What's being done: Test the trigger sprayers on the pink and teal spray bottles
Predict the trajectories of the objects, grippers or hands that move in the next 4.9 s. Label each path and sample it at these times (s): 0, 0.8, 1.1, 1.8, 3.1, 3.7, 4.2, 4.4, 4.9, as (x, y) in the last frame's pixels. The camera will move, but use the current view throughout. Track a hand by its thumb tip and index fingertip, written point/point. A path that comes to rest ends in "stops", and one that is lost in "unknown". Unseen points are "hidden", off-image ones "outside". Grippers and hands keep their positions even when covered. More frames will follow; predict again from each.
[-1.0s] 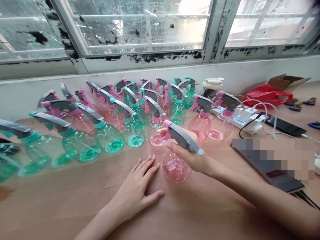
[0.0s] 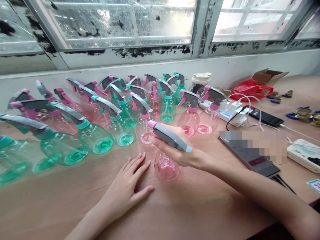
right hand: (151, 141)/(162, 145) (154, 143)/(149, 137) (154, 142)/(153, 140) (156, 146)/(165, 152) (154, 147)/(157, 147) (153, 147)/(160, 150) (150, 157)/(149, 134) (149, 158)/(153, 133) (159, 165)/(164, 146)

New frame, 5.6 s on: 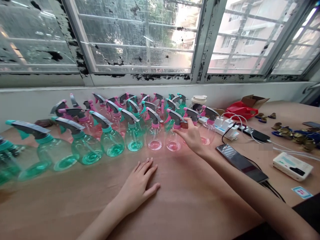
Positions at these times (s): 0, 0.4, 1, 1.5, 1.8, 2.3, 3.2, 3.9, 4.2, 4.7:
deeper pink spray bottle with grey trigger head: (192, 121) (192, 121) (192, 121) (195, 126) (207, 141) (214, 148) (167, 151) stops
left hand: (158, 184)/(158, 166) (158, 183)/(158, 166) (156, 181)/(157, 163) (155, 181)/(157, 162) (155, 180)/(157, 163) (156, 180)/(157, 163) (145, 182)/(146, 165) (147, 182)/(146, 165) stops
right hand: (172, 129)/(178, 121) (170, 124)/(178, 115) (198, 127)/(202, 124) (188, 130)/(192, 122) (196, 147)/(203, 138) (196, 142)/(194, 126) (159, 147)/(156, 139) (160, 147)/(164, 152) (160, 148)/(155, 142) (159, 151)/(155, 144)

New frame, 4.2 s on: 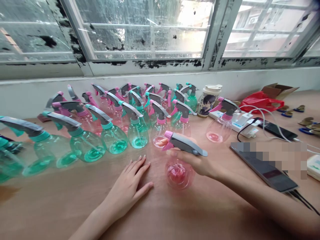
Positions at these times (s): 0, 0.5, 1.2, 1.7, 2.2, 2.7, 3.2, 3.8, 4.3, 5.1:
right hand: (168, 153)/(160, 144) (166, 155)/(161, 145) (167, 151)/(175, 155) (172, 149)/(164, 145) (170, 151)/(161, 142) (168, 154)/(159, 140) (167, 151)/(171, 152) (168, 152)/(169, 152) (165, 155)/(158, 137) (164, 154)/(171, 153)

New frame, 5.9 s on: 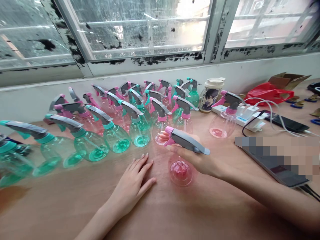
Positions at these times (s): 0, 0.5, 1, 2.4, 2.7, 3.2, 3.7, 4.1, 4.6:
deeper pink spray bottle with grey trigger head: (182, 160) (183, 160) (183, 160) (189, 163) (209, 145) (207, 123) (203, 119) stops
left hand: (155, 179)/(154, 162) (155, 179)/(154, 163) (155, 179)/(154, 162) (154, 177)/(153, 161) (153, 176)/(153, 161) (151, 177)/(152, 160) stops
right hand: (168, 150)/(162, 139) (168, 151)/(162, 139) (167, 148)/(177, 151) (188, 163)/(189, 153) (210, 143)/(211, 132) (206, 116)/(210, 114) (204, 114)/(208, 111) (234, 113)/(235, 115) (228, 105)/(229, 108)

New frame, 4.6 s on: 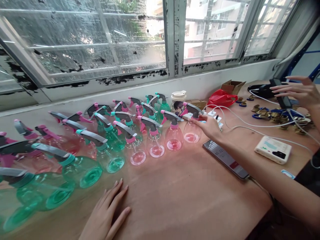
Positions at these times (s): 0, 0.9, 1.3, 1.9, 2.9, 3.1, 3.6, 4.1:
pale pink spray bottle with grey trigger head: (193, 125) (167, 191) (150, 210) (140, 206) (135, 207) (137, 207) stops
left hand: (127, 208)/(129, 185) (130, 209)/(130, 190) (134, 214)/(133, 193) stops
right hand: (190, 119)/(193, 120) (158, 187)/(165, 174) (141, 214)/(146, 183) (139, 190)/(118, 182) (125, 196)/(118, 191) (124, 199)/(117, 187) (125, 198)/(120, 187) (125, 197)/(116, 191)

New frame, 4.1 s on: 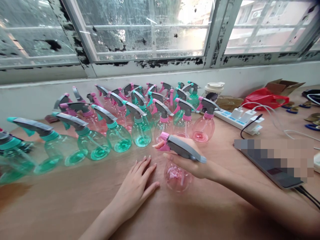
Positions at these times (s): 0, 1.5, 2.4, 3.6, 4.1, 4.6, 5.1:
right hand: (166, 158)/(158, 151) (167, 159)/(159, 151) (167, 159)/(168, 157) (168, 157)/(162, 153) (167, 158)/(161, 152) (168, 159)/(160, 147) (168, 159)/(162, 151)

